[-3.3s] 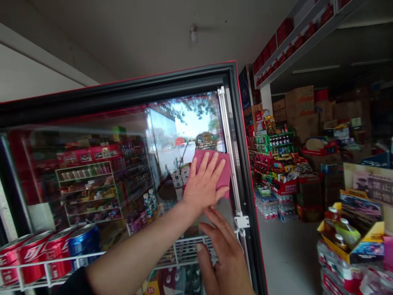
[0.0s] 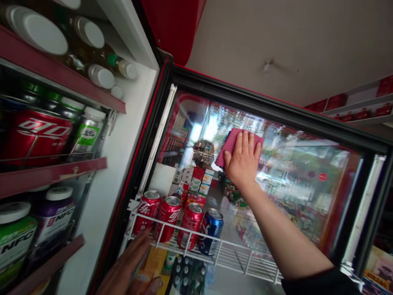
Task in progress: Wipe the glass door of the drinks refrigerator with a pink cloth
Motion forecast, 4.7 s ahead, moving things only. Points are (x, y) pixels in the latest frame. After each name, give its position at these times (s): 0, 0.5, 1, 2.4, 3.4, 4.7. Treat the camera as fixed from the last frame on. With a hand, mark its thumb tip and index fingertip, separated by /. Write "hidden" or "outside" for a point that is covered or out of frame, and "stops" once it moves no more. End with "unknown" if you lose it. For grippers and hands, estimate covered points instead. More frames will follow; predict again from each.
pink cloth: (239, 149) (183, 161) (216, 146) (174, 173) (202, 180) (299, 210)
right hand: (225, 151)/(240, 133) (177, 178)/(169, 157) (203, 147)/(214, 127) (172, 192)/(157, 191) (200, 197)/(185, 193) (283, 219)/(280, 199)

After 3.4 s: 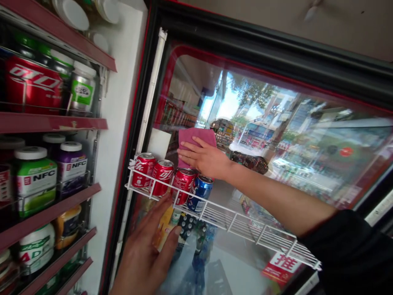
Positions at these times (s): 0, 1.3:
pink cloth: (196, 147) (302, 187)
left hand: (175, 228)/(173, 200) (243, 241)/(240, 211)
right hand: (193, 164)/(179, 159) (281, 194)/(282, 175)

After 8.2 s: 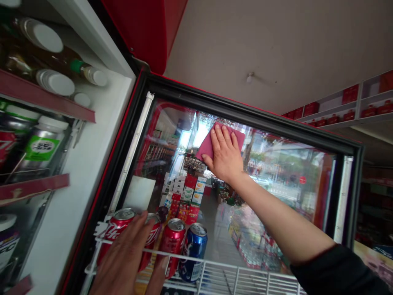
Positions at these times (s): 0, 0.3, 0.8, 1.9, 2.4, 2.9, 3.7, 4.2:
pink cloth: (221, 146) (204, 149) (159, 163) (246, 197) (200, 181) (166, 181) (245, 202) (307, 208)
right hand: (203, 155)/(211, 130) (186, 160)/(192, 134) (141, 180)/(143, 152) (232, 215)/(230, 188) (186, 202)/(183, 174) (155, 204)/(147, 179) (234, 220)/(232, 193) (284, 213)/(294, 191)

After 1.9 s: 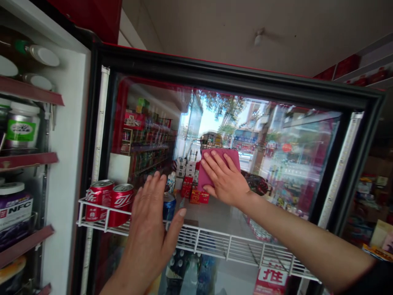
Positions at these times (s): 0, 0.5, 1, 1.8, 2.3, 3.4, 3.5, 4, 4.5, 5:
pink cloth: (219, 170) (170, 156) (139, 157) (218, 175) (287, 180) (187, 143) (202, 139) (270, 139) (256, 184) (215, 153)
left hand: (178, 210)/(166, 177) (145, 211)/(131, 180) (125, 213)/(113, 182) (205, 217)/(195, 183) (231, 217)/(225, 185) (197, 209)/(187, 177) (203, 209)/(193, 176) (224, 213)/(217, 181) (230, 216)/(224, 184) (219, 216)/(213, 185)
right hand: (204, 187)/(200, 161) (157, 175)/(151, 149) (129, 177)/(119, 155) (206, 191)/(201, 166) (263, 185)/(275, 162) (179, 155)/(172, 133) (192, 150)/(188, 127) (250, 148)/(259, 122) (236, 194)/(244, 168) (206, 168)/(200, 145)

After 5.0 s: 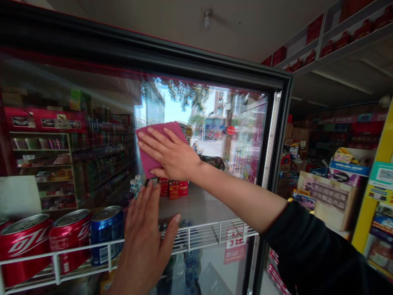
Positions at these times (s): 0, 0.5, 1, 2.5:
pink cloth: (161, 149) (210, 105) (243, 119) (251, 174)
left hand: (173, 217)/(159, 186) (175, 216)/(162, 185) (193, 215)/(182, 186) (219, 236)/(212, 203)
right hand: (153, 169)/(139, 143) (192, 121)/(194, 90) (224, 127)/(237, 102) (253, 172)/(243, 161)

